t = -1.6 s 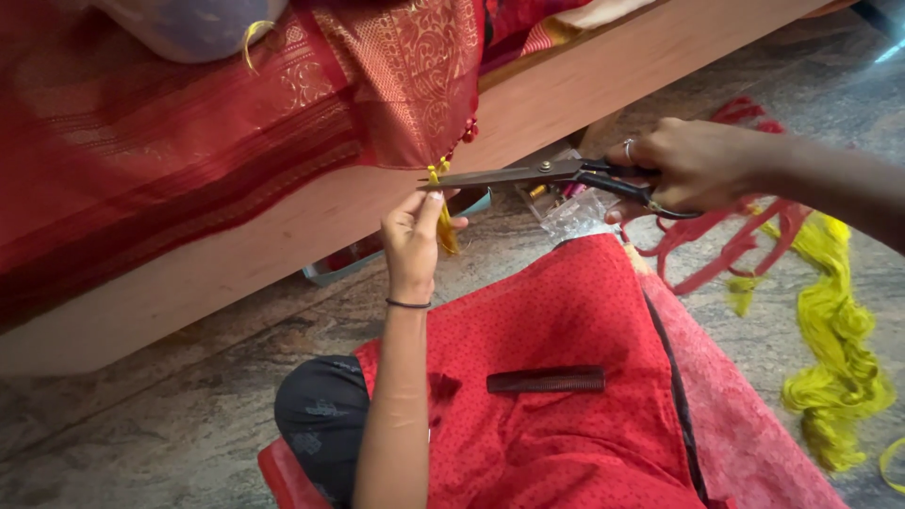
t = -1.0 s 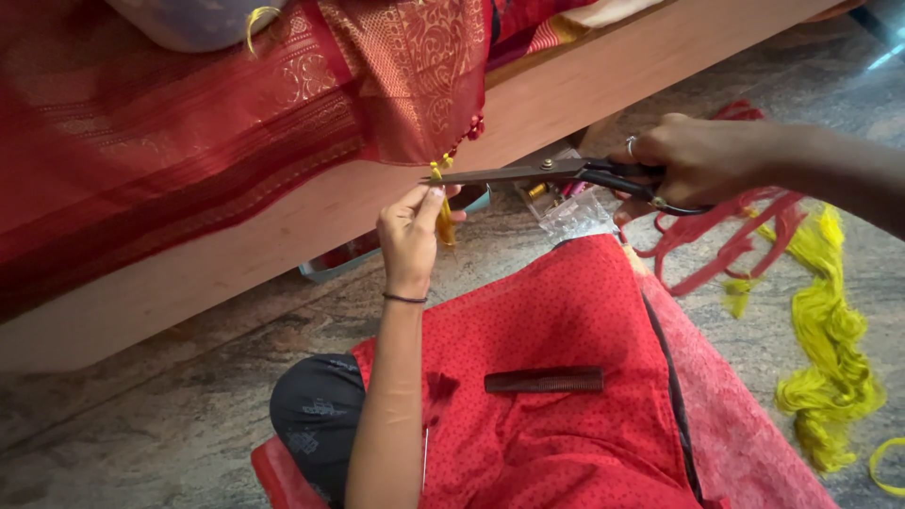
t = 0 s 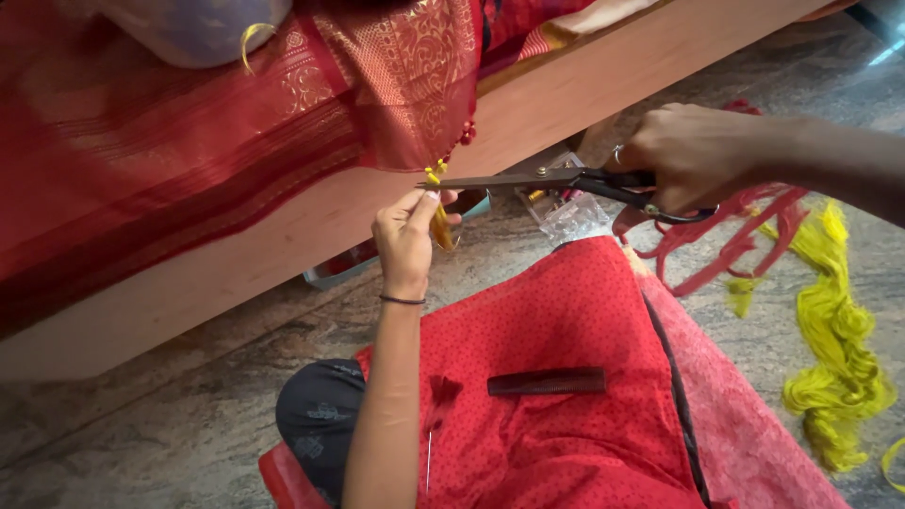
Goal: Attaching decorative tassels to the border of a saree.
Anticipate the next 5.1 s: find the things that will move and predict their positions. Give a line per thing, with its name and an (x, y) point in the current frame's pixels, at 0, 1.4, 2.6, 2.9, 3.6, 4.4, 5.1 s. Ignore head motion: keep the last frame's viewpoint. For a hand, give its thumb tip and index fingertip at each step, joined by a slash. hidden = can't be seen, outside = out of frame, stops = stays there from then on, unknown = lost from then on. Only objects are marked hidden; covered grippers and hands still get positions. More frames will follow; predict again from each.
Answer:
large black-handled scissors: (568, 180) (583, 420) stops
red saree with gold border: (283, 105) (270, 197) (245, 54) (248, 58) (225, 79) (244, 86) (246, 75)
short yellow thread bundle: (441, 229) (451, 288) hidden hidden (331, 416) hidden hidden
left hand: (429, 190)/(448, 194) (396, 249)/(398, 247) (437, 132)/(434, 124) (434, 142)/(434, 140) (401, 151)/(396, 123) (408, 149)/(432, 143) (373, 146)/(427, 112)
right hand: (621, 231)/(651, 186) (476, 362)/(473, 371) (451, 278)/(451, 277) (477, 139)/(464, 122) (477, 154)/(485, 129) (516, 82)/(510, 85) (537, 73)/(520, 73)

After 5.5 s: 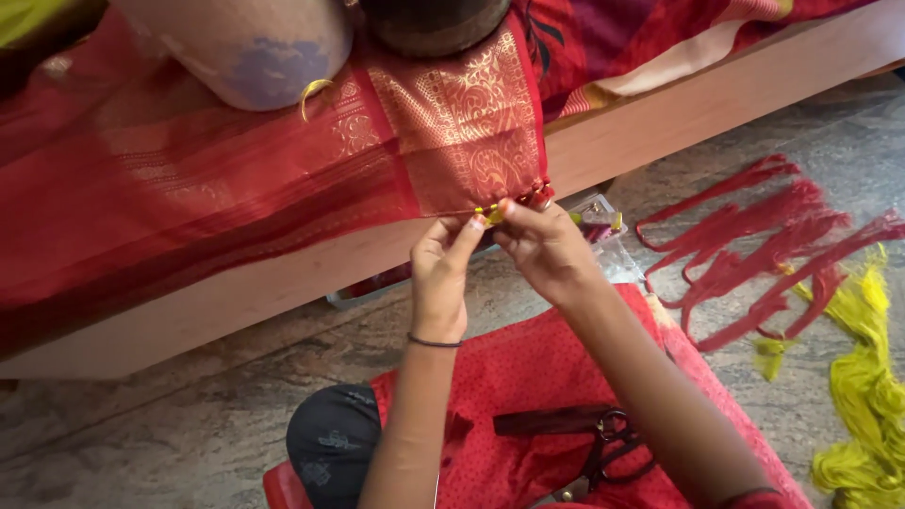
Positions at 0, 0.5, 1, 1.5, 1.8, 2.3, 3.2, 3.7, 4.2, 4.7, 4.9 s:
red tassel thread on a needle: (457, 428) (457, 428) (448, 432) (458, 320) (463, 278) (448, 264) (451, 256) (440, 278) (458, 267) (447, 266) (436, 271)
left hand: (474, 219)/(481, 213) (461, 217)/(459, 202) (466, 218)/(468, 209) (433, 218)/(440, 214) (439, 215)/(438, 225) (442, 219)/(443, 210) (442, 218)/(445, 210) (441, 218)/(441, 224) (440, 217)/(442, 218) (439, 217)/(443, 213) (439, 217)/(444, 210)
right hand: (513, 204)/(506, 191) (499, 265)/(502, 261) outside (481, 316)/(459, 308) (467, 246)/(461, 241) (464, 237)/(461, 230) (464, 235)/(460, 227) (457, 239)/(451, 235) (465, 240)/(460, 234) (462, 236)/(455, 231) (456, 236)/(453, 228)

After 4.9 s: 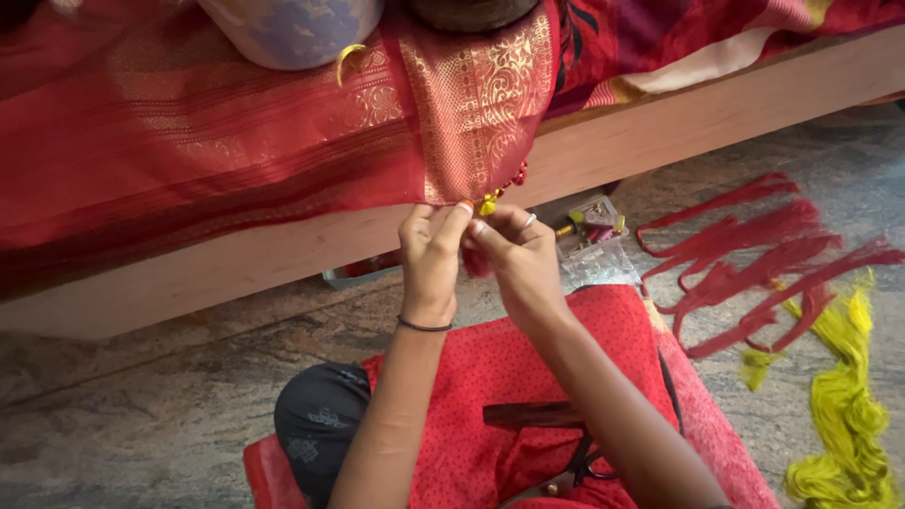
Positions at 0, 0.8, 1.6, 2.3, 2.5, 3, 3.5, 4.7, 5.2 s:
red saree with gold border: (339, 124) (298, 146) (313, 152) (330, 143) (333, 135) (339, 147) (338, 140) (333, 138) (319, 133)
red tassel thread on a needle: (475, 262) (485, 252) (503, 247) (514, 201) (522, 198) (519, 199) (502, 229) (496, 257) (485, 240)
left hand: (464, 204)/(469, 197) (467, 179)/(490, 200) (503, 215)/(507, 195) (500, 202)/(522, 183) (502, 200)/(521, 195) (505, 204)/(522, 205) (496, 203)/(523, 205) (495, 214)/(474, 219) (476, 220)/(459, 235)
right hand: (478, 225)/(475, 216) (489, 215)/(478, 217) (525, 199)/(521, 187) (523, 171)/(524, 165) (525, 166)/(526, 161) (538, 145)/(535, 148) (524, 142)/(523, 140) (484, 341)/(475, 336) (507, 222)/(494, 244)

